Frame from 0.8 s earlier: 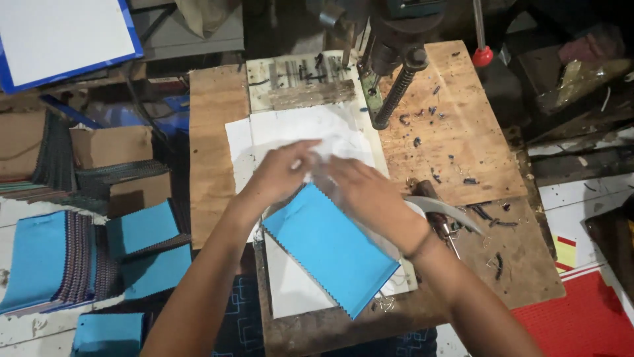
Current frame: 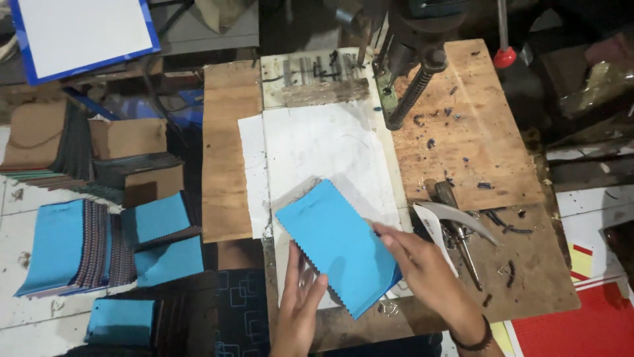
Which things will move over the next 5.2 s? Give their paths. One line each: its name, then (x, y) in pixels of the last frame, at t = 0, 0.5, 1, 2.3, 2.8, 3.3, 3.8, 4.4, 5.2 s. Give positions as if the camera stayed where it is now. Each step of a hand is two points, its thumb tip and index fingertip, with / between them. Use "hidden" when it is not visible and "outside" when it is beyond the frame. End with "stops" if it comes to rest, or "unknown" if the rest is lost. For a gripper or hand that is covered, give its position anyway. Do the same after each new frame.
stack of blue fabric swatches with binder clip: (337, 245) (333, 225) (332, 221) (335, 207) (343, 196) (352, 147) (341, 123) stops
left hand: (324, 269)/(291, 243) (299, 220)/(284, 199) (311, 222)/(294, 193) (303, 298)/(274, 271) (303, 242)/(287, 209) (316, 188)/(321, 159) (306, 157)/(302, 126) (305, 156)/(296, 126) (301, 160)/(302, 137)
right hand: (386, 241)/(374, 223) (367, 239)/(377, 205) (362, 208)/(369, 184) (382, 173)/(416, 194) (392, 179)/(402, 196) (403, 129)/(407, 122) (395, 116)/(394, 110) (397, 114)/(397, 114) (395, 106)/(398, 109)

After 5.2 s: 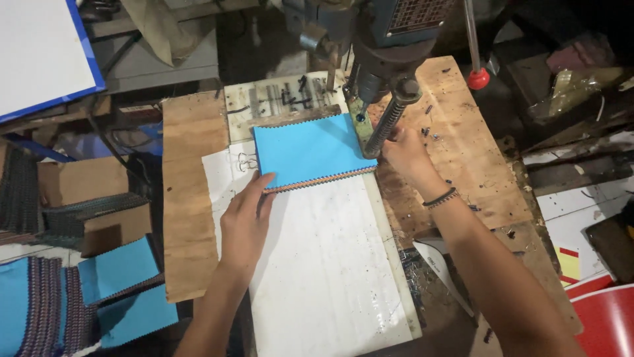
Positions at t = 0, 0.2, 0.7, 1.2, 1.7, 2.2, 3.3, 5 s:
drill press feed lever with red knobs: (474, 46) (474, 46) (474, 46) (474, 46) (474, 46) (474, 46) (461, 15) hidden
left hand: (272, 197)/(272, 174) (274, 195)/(273, 173) (276, 195)/(275, 173) (277, 195)/(276, 172) (276, 195)/(276, 173) (295, 198)/(284, 168) (355, 182)/(340, 140) (363, 176)/(347, 127)
right hand: (370, 132)/(373, 134) (370, 133)/(373, 135) (372, 135)/(373, 130) (374, 136)/(375, 127) (372, 132)/(373, 125) (388, 131)/(387, 120) outside unknown

